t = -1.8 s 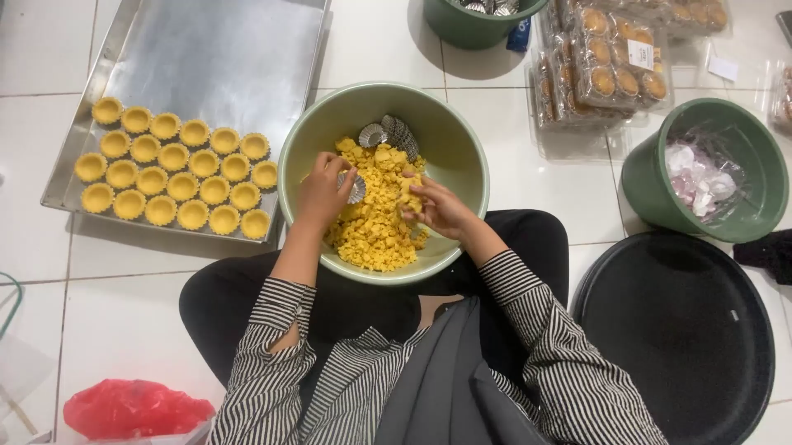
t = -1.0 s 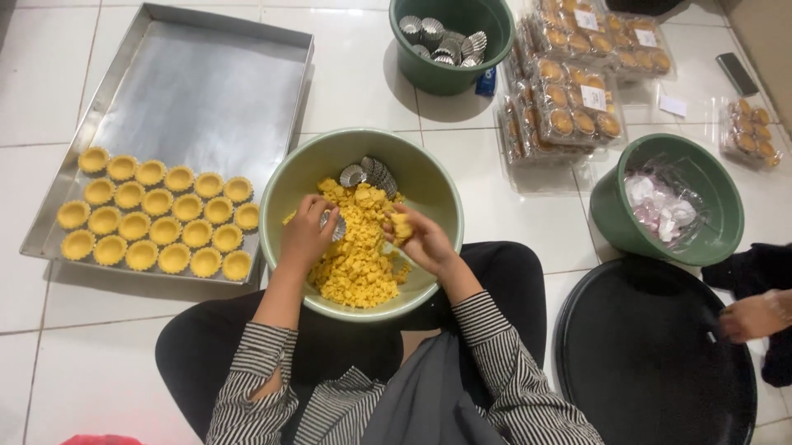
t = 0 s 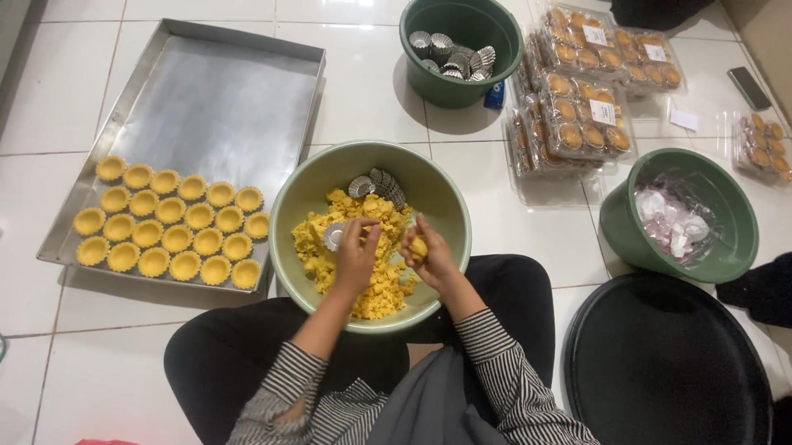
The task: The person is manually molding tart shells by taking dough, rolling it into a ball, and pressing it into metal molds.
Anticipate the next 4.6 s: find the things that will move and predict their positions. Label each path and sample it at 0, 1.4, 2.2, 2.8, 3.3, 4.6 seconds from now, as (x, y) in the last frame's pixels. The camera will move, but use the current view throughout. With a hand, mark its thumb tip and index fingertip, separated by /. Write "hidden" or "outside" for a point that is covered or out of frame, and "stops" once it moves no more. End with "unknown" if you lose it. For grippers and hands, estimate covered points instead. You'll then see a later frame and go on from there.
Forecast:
fluted metal tart mold: (335, 236) (335, 236) (361, 244) (385, 250) (392, 254) hidden
lump of yellow dough: (418, 247) hidden (420, 241) (386, 243) (392, 244) (383, 238)
left hand: (376, 225)/(378, 225) (350, 244)/(385, 226) (357, 243)/(353, 237) (386, 240)/(385, 230) (394, 248)/(391, 231) (375, 248)/(376, 231)
right hand: (429, 212)/(413, 234) (364, 268)/(372, 237) (437, 222)/(413, 221) (409, 236)/(406, 216) (395, 248)/(390, 241) (392, 243)/(389, 231)

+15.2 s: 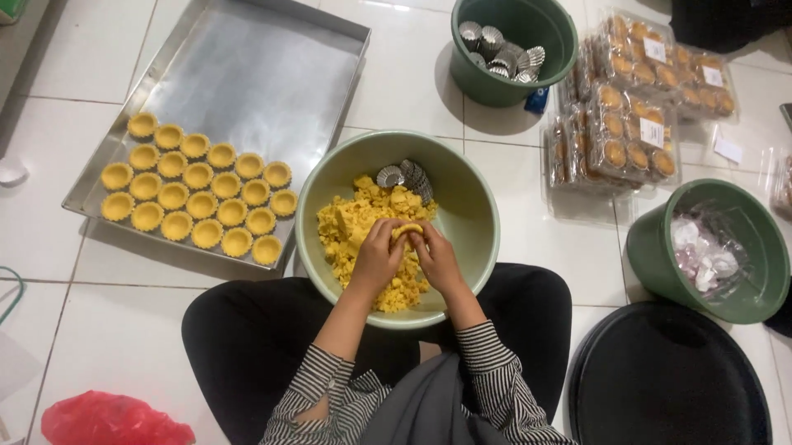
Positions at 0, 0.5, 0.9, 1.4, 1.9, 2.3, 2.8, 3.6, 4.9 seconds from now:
lump of yellow dough: (407, 231) (406, 232) (392, 235) (390, 233) (382, 234) (388, 236) (388, 236) (389, 231) (395, 243)
left hand: (402, 237)/(405, 225) (402, 237)/(408, 225) (394, 229)/(391, 220) (399, 229)/(396, 221) (390, 239)/(387, 221) (394, 233)/(385, 223) (391, 230)/(388, 223) (397, 236)/(397, 223) (372, 215)/(410, 236)
right hand: (415, 232)/(409, 223) (413, 236)/(404, 232) (411, 240)/(418, 210) (393, 272)/(398, 210) (389, 273)/(395, 210) (397, 261)/(406, 202) (397, 270)/(406, 203) (394, 273)/(401, 207) (390, 251)/(392, 224)

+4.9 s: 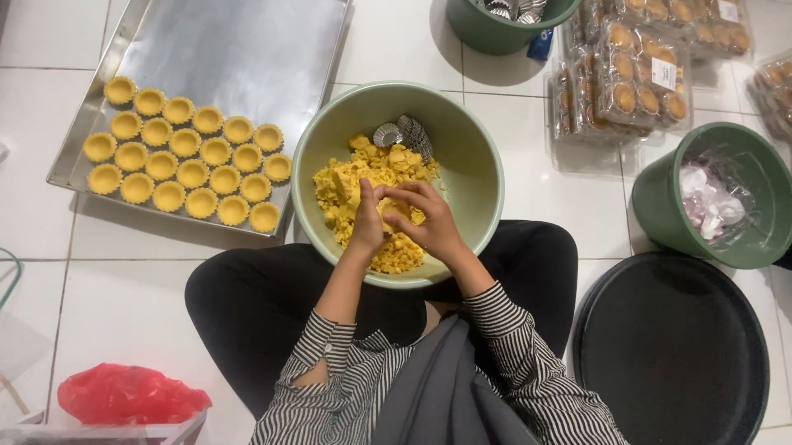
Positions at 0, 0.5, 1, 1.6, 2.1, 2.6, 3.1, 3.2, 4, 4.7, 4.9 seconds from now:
fluted metal tart mold: hidden (406, 219) (409, 211) (399, 202) (408, 194) (409, 195) (410, 195) (408, 195) (408, 199) stops
lump of yellow dough: (394, 208) (406, 218) (408, 209) (399, 199) (408, 191) (409, 192) (410, 193) (408, 192) (408, 196) stops
left hand: (367, 179)/(408, 200) (393, 188)/(410, 195) (383, 187)/(406, 188) (380, 181)/(400, 184) (405, 194)/(409, 180) (407, 196)/(412, 180) (406, 197)/(411, 183) (406, 196)/(406, 185) (405, 198)/(410, 187) stops
right hand: (388, 215)/(389, 187) (436, 191)/(403, 173) (445, 204)/(404, 169) (402, 199)/(403, 187) (415, 191)/(415, 185) (415, 192)/(413, 183) (416, 194)/(409, 187) stops

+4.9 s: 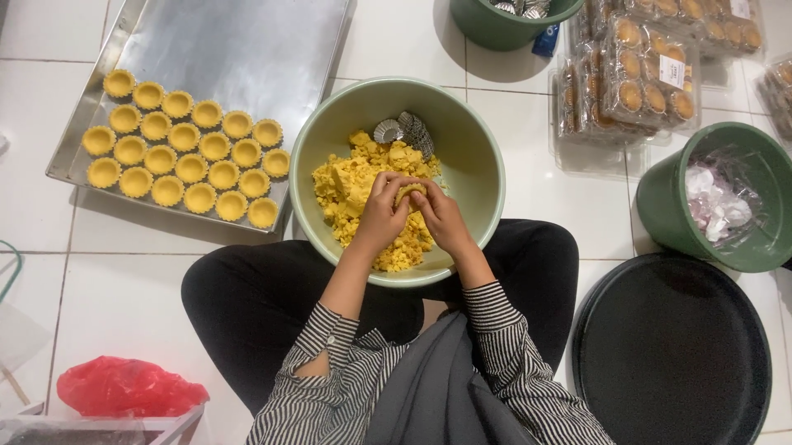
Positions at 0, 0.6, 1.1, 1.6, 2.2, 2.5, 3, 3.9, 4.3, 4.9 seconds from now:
right hand: (420, 191)/(410, 184) (416, 192)/(413, 203) (417, 192)/(414, 199) (416, 195)/(409, 194) (418, 195)/(412, 201) (418, 192)/(414, 204) (417, 191)/(412, 197) (417, 197)/(409, 189) stops

